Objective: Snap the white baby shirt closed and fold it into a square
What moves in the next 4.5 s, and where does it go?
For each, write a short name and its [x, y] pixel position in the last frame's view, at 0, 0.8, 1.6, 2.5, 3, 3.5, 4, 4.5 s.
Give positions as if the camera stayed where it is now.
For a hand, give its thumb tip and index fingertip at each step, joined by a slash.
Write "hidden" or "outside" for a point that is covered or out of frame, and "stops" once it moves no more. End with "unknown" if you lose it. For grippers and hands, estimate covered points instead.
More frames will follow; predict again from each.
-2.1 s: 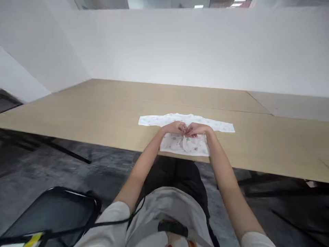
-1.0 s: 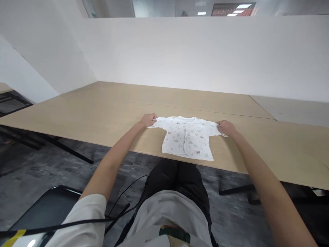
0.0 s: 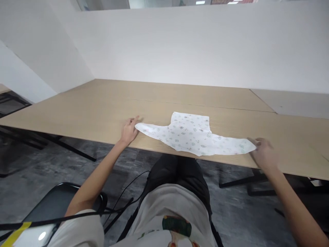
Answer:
white patterned baby shirt: [190, 134] [189, 134] [191, 133] [191, 132] [190, 133] [187, 124] [187, 126] [188, 127]
left hand: [138, 126]/[139, 118] [148, 130]/[152, 128] [145, 127]/[149, 122] [189, 143]/[193, 139] [169, 143]/[174, 142] [169, 111]/[172, 109] [171, 115]/[173, 113] [173, 119]/[173, 118]
right hand: [252, 145]/[253, 141] [222, 123]/[222, 117] [182, 137]/[171, 132] [242, 140]/[216, 131] [212, 153]/[206, 151] [209, 119]/[208, 115] [207, 122]/[205, 122] [206, 123]/[205, 122]

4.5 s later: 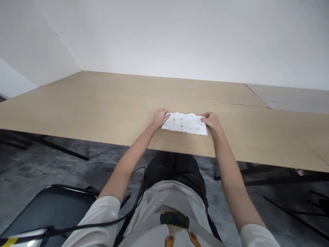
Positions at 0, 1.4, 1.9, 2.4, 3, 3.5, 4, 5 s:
white patterned baby shirt: [185, 123] [186, 113] [192, 113] [185, 135] [182, 127] [181, 128] stops
left hand: [169, 115]/[169, 114] [167, 100]/[165, 102] [169, 83]/[164, 82] [154, 119]/[152, 117] [165, 109]/[166, 108] [180, 114]/[180, 114] stops
right hand: [203, 119]/[202, 118] [209, 101]/[211, 103] [224, 87]/[228, 89] [212, 124]/[211, 120] [209, 110]/[207, 107] [183, 114]/[181, 114] stops

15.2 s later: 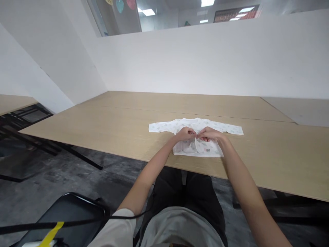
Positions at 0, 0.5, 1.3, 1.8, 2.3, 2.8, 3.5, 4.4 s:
left hand: [197, 136]/[195, 137] [187, 130]/[190, 130] [191, 125]/[193, 124] [192, 124]/[194, 122] [194, 122]/[193, 121] [192, 122]/[193, 121] [191, 130]/[193, 131] [192, 129]/[195, 129]
right hand: [197, 138]/[201, 140] [199, 130]/[202, 134] [196, 125]/[194, 125] [196, 122]/[194, 127] [194, 124]/[194, 125] [193, 125]/[194, 126] [194, 131]/[196, 132] [198, 130]/[196, 132]

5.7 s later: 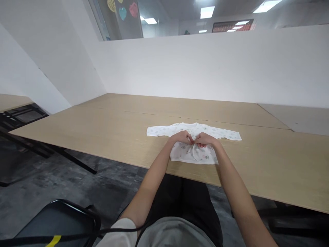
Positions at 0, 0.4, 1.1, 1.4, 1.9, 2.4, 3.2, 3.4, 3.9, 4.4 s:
right hand: [194, 144]/[198, 145] [196, 144]/[199, 146] [195, 143]/[197, 144] [195, 143]/[196, 144] [196, 143]/[197, 144] [192, 141]/[195, 142] [193, 141]/[194, 142] [193, 142]/[193, 141] [194, 144]/[194, 140] [195, 143]/[194, 143]

